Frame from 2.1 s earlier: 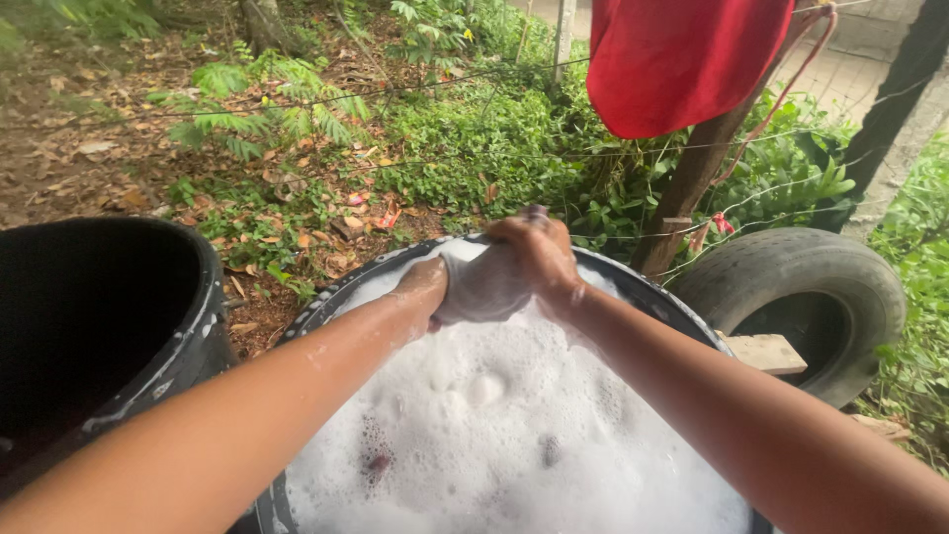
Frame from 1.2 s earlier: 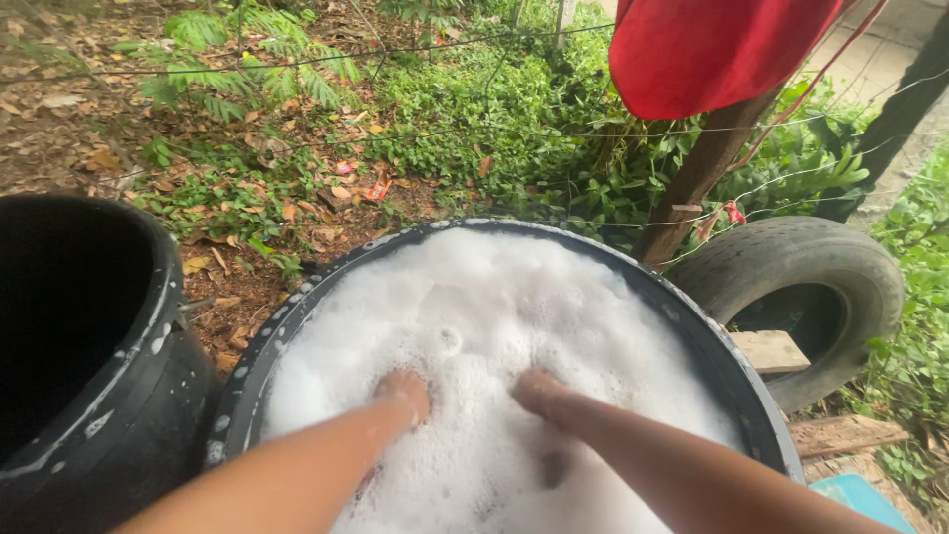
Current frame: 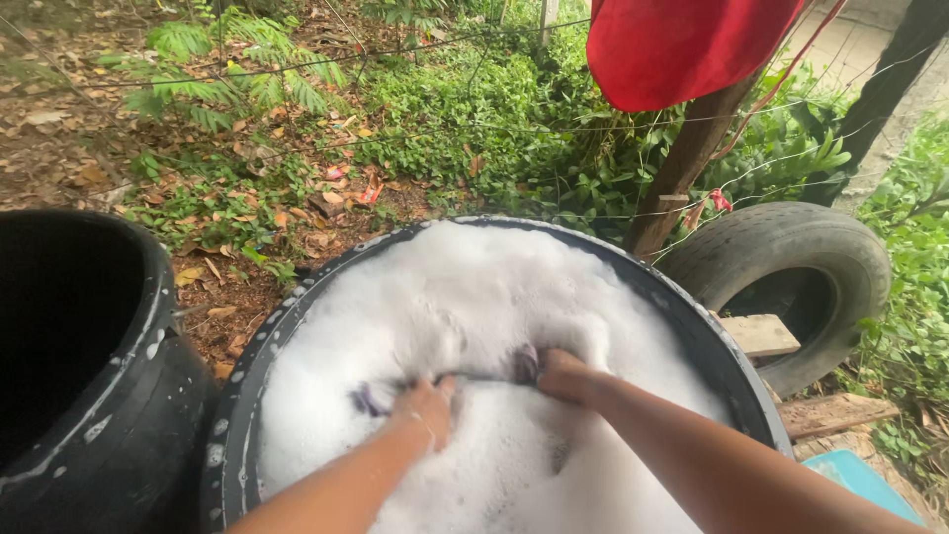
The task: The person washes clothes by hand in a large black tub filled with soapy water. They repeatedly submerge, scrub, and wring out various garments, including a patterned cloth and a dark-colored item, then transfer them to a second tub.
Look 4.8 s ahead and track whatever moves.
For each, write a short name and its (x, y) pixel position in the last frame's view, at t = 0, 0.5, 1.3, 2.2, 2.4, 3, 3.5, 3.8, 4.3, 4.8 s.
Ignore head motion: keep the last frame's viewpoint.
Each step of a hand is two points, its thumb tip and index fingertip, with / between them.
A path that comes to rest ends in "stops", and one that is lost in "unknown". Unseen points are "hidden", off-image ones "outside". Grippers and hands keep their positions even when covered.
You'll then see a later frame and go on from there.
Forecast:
light grey garment with purple trim: (467, 378) (458, 393) (471, 245) (476, 235) (484, 210) (443, 224) (452, 279) (466, 341) (475, 292) (477, 297)
left hand: (440, 412)/(442, 399) (456, 440)/(446, 368) (465, 157)/(455, 133) (470, 165)/(512, 168) (414, 181)/(456, 177) (469, 174)/(497, 182) (499, 263)/(491, 268) (507, 317)/(497, 314) (410, 245)/(442, 257) (442, 391)/(456, 396)
right hand: (533, 378)/(533, 368) (537, 349)/(527, 363) (570, 236)/(502, 275) (490, 159)/(498, 178) (533, 144)/(517, 146) (445, 162)/(436, 166) (373, 359)/(377, 348) (403, 408)/(395, 389) (523, 240)/(488, 261) (497, 371)/(504, 397)

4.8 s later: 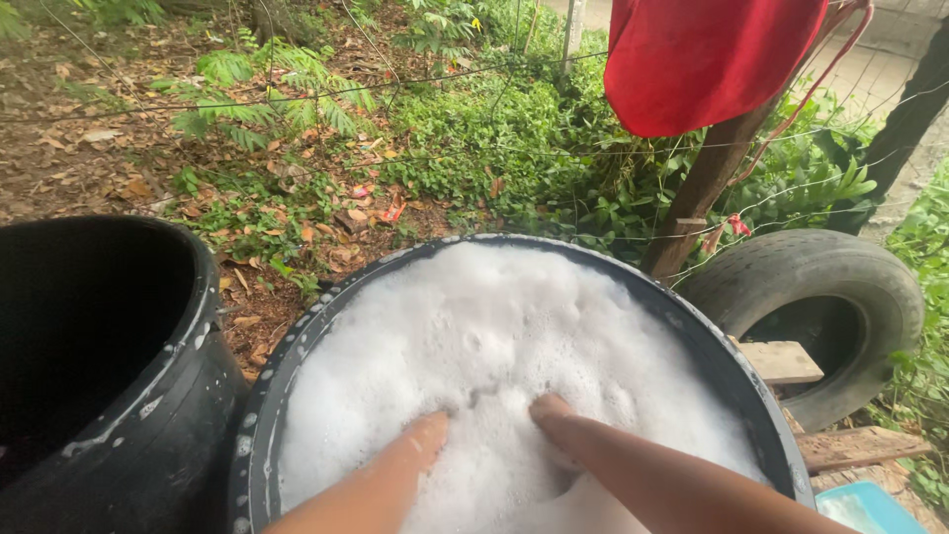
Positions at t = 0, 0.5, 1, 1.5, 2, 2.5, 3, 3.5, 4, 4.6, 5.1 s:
light grey garment with purple trim: (495, 307) (496, 312) (551, 283) (551, 285) (538, 309) (539, 359) (543, 380) (489, 317) (306, 231) (4, 459) (4, 459)
dark maroon garment: (373, 480) (373, 480) (373, 480) (373, 480) (373, 480) (373, 480) (373, 480) (373, 480) (373, 480) (373, 480) (403, 389)
left hand: (459, 400)/(471, 406) (436, 279)/(458, 281) (521, 247)/(532, 245) (574, 262)/(601, 272) (581, 302)/(575, 306) (583, 357)/(580, 353) (571, 378)/(571, 374) (450, 269)/(476, 304) (161, 214)/(161, 207) (286, 329)/(298, 331) (380, 437)/(383, 403)
right hand: (512, 381)/(519, 408) (549, 293)/(521, 287) (590, 236)/(569, 223) (563, 238)/(568, 241) (508, 398)/(493, 396) (488, 424)/(490, 399) (443, 426)/(440, 419) (524, 292)/(511, 290) (353, 162)/(310, 185) (340, 459)/(324, 429) (411, 351)/(428, 287)

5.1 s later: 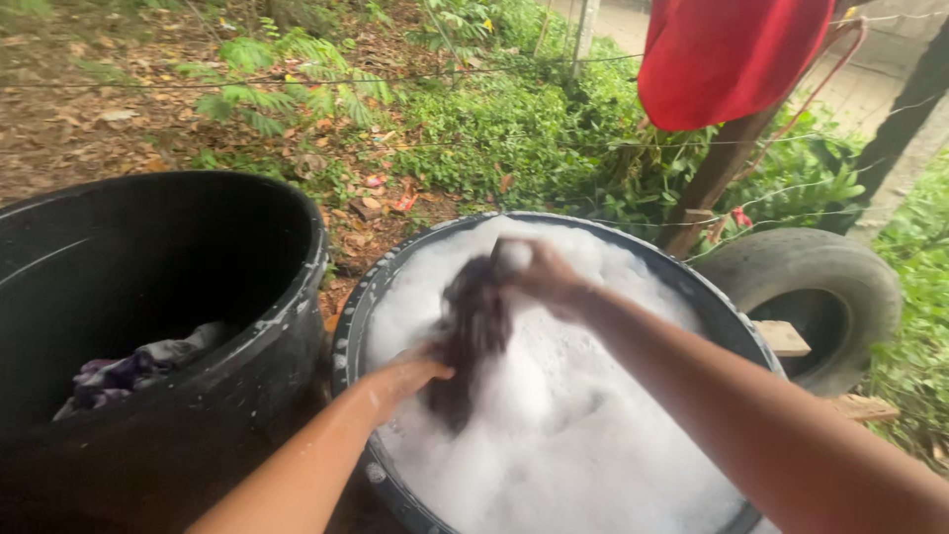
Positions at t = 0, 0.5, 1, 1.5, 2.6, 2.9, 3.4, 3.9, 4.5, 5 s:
dark maroon garment: (472, 334) (475, 356) (455, 370) (473, 405) stops
blue garment: hidden hidden hidden hidden (503, 312) (505, 329) (528, 272) (525, 300) (551, 240) (564, 296)
yellow and brown patterned drawstring shorts: hidden hidden hidden hidden (564, 343) (565, 357) (575, 364) stops
left hand: (450, 374)/(444, 351) (441, 341)/(454, 338) (452, 289)/(453, 294) (532, 343)/(515, 327) (486, 300)/(478, 312) (490, 311)/(479, 318) (507, 231)/(522, 258) (507, 255)/(543, 289) (487, 146)/(543, 178) (438, 200)/(438, 212)
right hand: (489, 297)/(497, 249) (516, 308)/(510, 291) (544, 372)/(544, 317) (560, 400)/(552, 381) (633, 351)/(631, 349) (614, 388)/(607, 374) (541, 280)/(543, 250) (546, 298)/(550, 291) (556, 293)/(560, 300) (626, 257)/(611, 267)

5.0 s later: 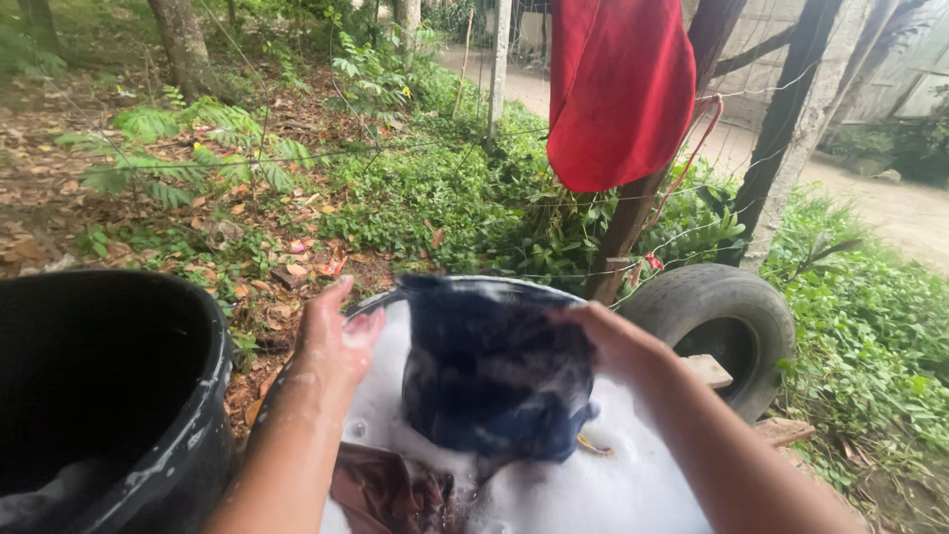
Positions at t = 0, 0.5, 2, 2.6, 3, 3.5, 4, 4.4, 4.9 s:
blue garment: (494, 368) (429, 389) (438, 405) stops
yellow and brown patterned drawstring shorts: (590, 442) (590, 442) (534, 415) (518, 408) (530, 410) (515, 429) (515, 435) (518, 452) (493, 473)
left hand: (361, 276)/(364, 285) (388, 348)/(372, 336) (455, 342)/(470, 348) (471, 333)/(484, 324) (473, 395)/(446, 383) (493, 375)/(493, 356) (469, 387)/(469, 366) (442, 372)/(458, 368) (454, 334)/(467, 345)
right hand: (551, 313)/(539, 322) (538, 379)/(537, 376) (536, 355)/(538, 338) (533, 301)/(526, 296) (598, 308)/(592, 302) (515, 372)/(511, 361) (527, 349)/(521, 340) (543, 359)/(538, 348) (512, 354)/(502, 349)

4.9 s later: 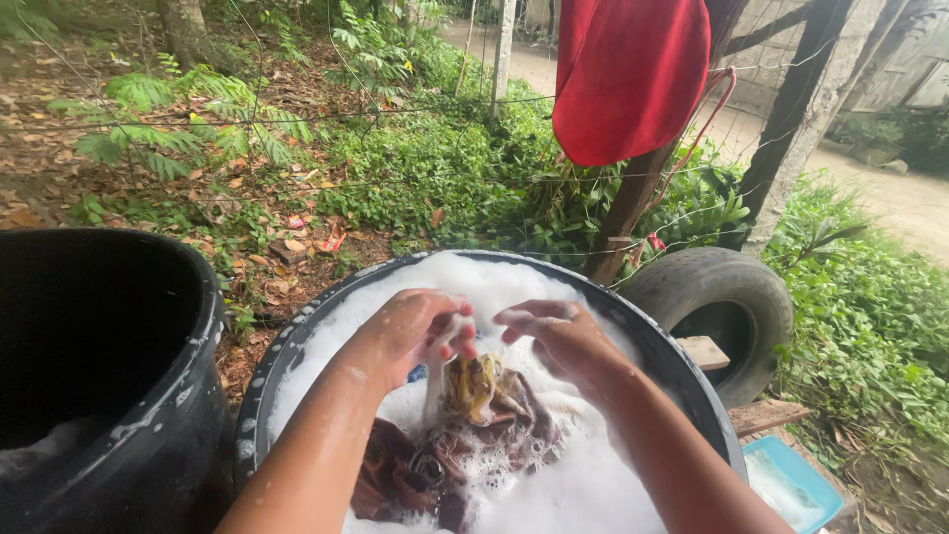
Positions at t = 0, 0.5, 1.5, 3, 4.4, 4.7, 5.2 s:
left hand: (456, 305)/(469, 316) (463, 274)/(480, 267) (408, 345)/(419, 349) (487, 324)/(490, 304) (433, 316)/(446, 312) (433, 319)/(441, 312) (458, 306)/(463, 312)
right hand: (513, 328)/(503, 323) (487, 316)/(486, 294) (565, 369)/(554, 369) (501, 333)/(497, 306) (483, 326)/(482, 323) stops

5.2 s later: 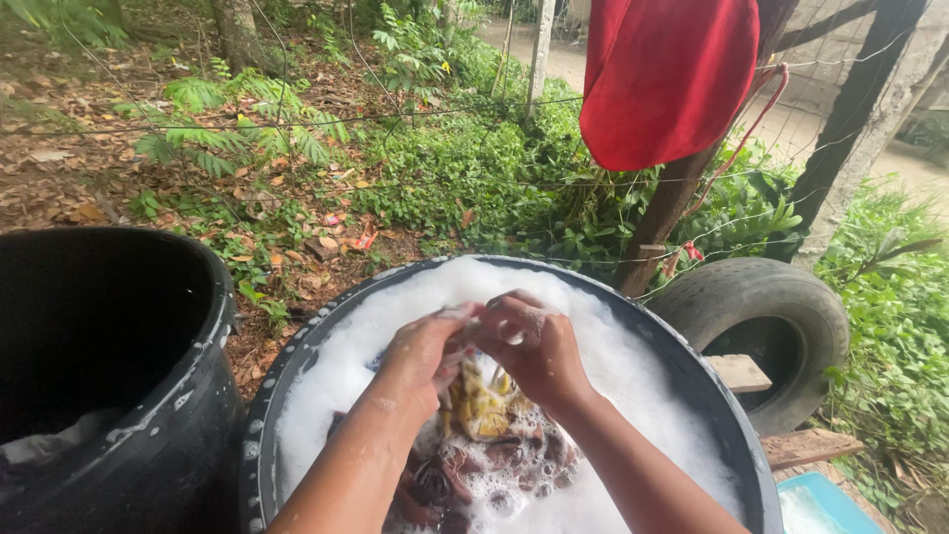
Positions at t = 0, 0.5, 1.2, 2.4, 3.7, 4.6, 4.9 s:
yellow and brown patterned drawstring shorts: (497, 420) (493, 430) (554, 367) (515, 416) (540, 416) (536, 430) (544, 405)
left hand: (463, 312)/(470, 319) (410, 355)/(413, 336) (554, 296)/(574, 309) (518, 414)/(500, 402) (549, 323)/(548, 360) (549, 307)/(553, 343) (583, 313)/(581, 348)
right hand: (481, 339)/(491, 332) (507, 384)/(514, 376) (585, 335)/(573, 324) (521, 454)/(529, 404) (534, 321)/(508, 328) (538, 322)/(508, 326) (558, 319)/(527, 321)

